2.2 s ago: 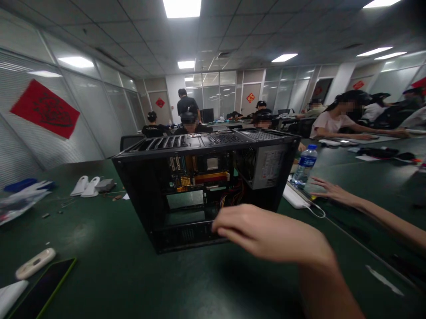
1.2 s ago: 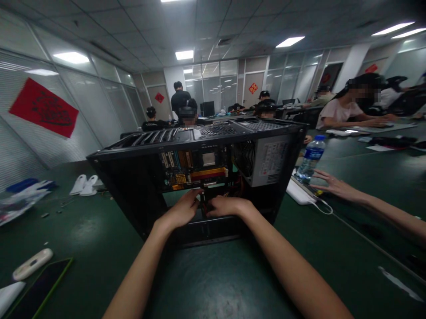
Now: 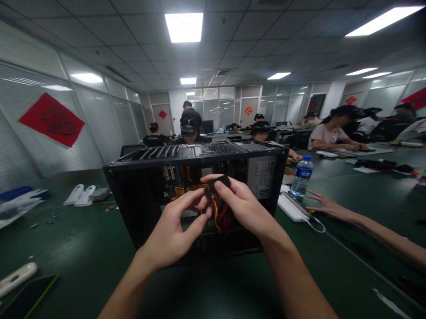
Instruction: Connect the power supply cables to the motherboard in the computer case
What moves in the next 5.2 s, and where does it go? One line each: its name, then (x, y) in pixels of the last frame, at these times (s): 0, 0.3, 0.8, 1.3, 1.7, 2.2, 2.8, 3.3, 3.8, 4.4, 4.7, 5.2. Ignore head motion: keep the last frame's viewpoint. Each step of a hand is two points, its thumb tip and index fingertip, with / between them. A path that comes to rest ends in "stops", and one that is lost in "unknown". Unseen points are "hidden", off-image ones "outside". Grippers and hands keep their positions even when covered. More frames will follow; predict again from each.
multicolored power cable bundle with black connector: (218, 200) (215, 210) (214, 214) (203, 237) (201, 212) (207, 218) (208, 213) stops
left hand: (211, 215)/(214, 195) (207, 214)/(209, 196) (205, 223)/(206, 197) (202, 241)/(211, 206) (202, 229)/(197, 195) (201, 211)/(201, 192) (210, 207)/(208, 220) (204, 207)/(201, 220) (209, 213)/(205, 225) (207, 213)/(204, 224) (209, 212)/(204, 224) (207, 210)/(205, 219)
right hand: (218, 185)/(203, 182) (220, 187)/(196, 191) (219, 191)/(186, 207) (192, 233)/(171, 209) (216, 197)/(207, 173) (205, 206)/(193, 201) (218, 203)/(218, 201) (217, 205)/(219, 203) (219, 206)/(217, 203) stops

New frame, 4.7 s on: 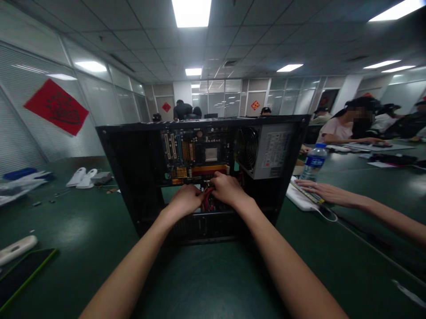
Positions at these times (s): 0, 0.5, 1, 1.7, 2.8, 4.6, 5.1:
left hand: (210, 194)/(205, 205) (209, 192)/(206, 201) (210, 192)/(207, 202) (210, 193)/(208, 200) (212, 191)/(215, 189) (211, 191)/(213, 185) (209, 191)/(212, 183)

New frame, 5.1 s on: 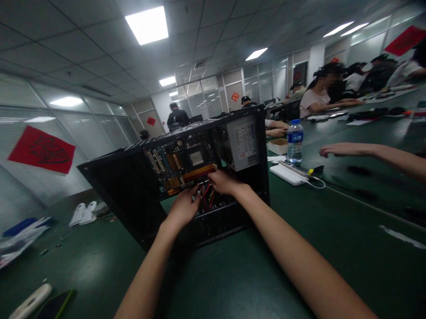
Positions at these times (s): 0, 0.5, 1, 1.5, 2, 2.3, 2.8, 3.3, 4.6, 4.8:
multicolored power cable bundle with black connector: (206, 194) (207, 194) (205, 196) (206, 200) (207, 202) (209, 202) (210, 199) (203, 197) (196, 192) (198, 194)
left hand: (204, 194)/(206, 186) (206, 193)/(208, 185) (204, 193)/(203, 192) (206, 198)/(209, 195) (207, 198)/(209, 194) (209, 197)/(210, 201) (211, 196)/(213, 201) (204, 192)/(206, 183) (189, 198)/(188, 176) (186, 195)/(185, 173)
right hand: (218, 183)/(212, 182) (218, 183)/(214, 183) (210, 180)/(212, 181) (194, 190)/(198, 193) (194, 190)/(198, 194) (199, 188)/(198, 193) (224, 211)/(218, 209) (211, 210)/(218, 209) (184, 190)/(196, 199) (188, 178)/(192, 186)

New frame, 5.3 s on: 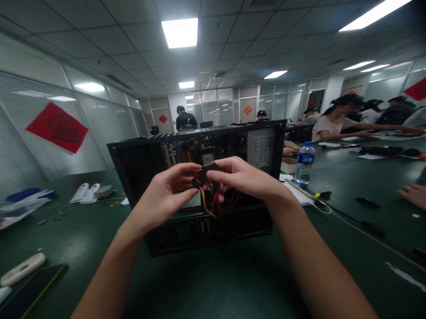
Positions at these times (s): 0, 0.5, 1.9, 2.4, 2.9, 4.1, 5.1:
multicolored power cable bundle with black connector: (211, 188) (210, 189) (219, 203) (220, 201) (218, 202) (216, 204) (213, 202)
left hand: (206, 193)/(207, 171) (205, 188)/(207, 171) (214, 207)/(222, 181) (213, 203)/(223, 178) (210, 205)/(221, 179) (211, 206)/(217, 182) (205, 203)/(210, 181)
right hand: (208, 178)/(211, 183) (209, 180)/(209, 185) (213, 196)/(214, 199) (213, 193)/(204, 192) (214, 195)/(204, 196) (210, 197)/(200, 189) (203, 199)/(191, 182)

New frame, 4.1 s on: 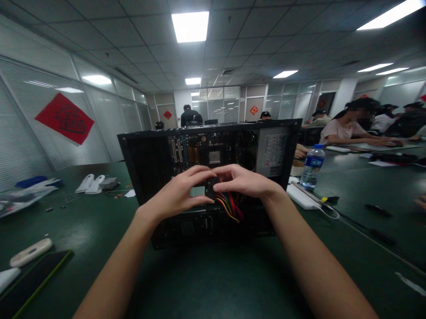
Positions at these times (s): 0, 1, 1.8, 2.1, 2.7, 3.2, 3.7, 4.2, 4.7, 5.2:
multicolored power cable bundle with black connector: (223, 200) (220, 199) (212, 187) (215, 195) (214, 190) (212, 192) stops
left hand: (218, 202)/(225, 179) (211, 199)/(217, 177) (208, 194)/(208, 174) (209, 193)/(210, 175) (205, 182)/(206, 180) (213, 188)/(218, 182) (212, 187)/(215, 186) stops
right hand: (218, 193)/(207, 185) (210, 195)/(198, 178) (214, 172)/(204, 164) (215, 183)/(203, 179) (225, 181)/(222, 178) (226, 185)/(223, 180) (227, 186)/(224, 182) (226, 187)/(223, 182) stops

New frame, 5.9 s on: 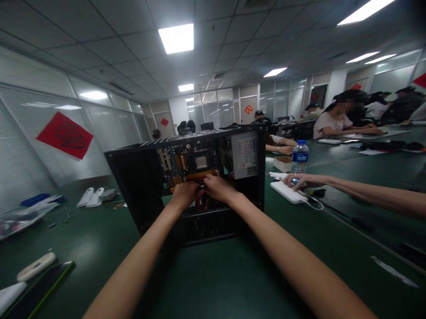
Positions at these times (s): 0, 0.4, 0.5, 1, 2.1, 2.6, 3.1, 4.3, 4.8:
left hand: (205, 190)/(205, 189) (205, 190)/(205, 190) (205, 190)/(206, 190) (206, 189)/(207, 191) (186, 224)/(188, 226) unknown

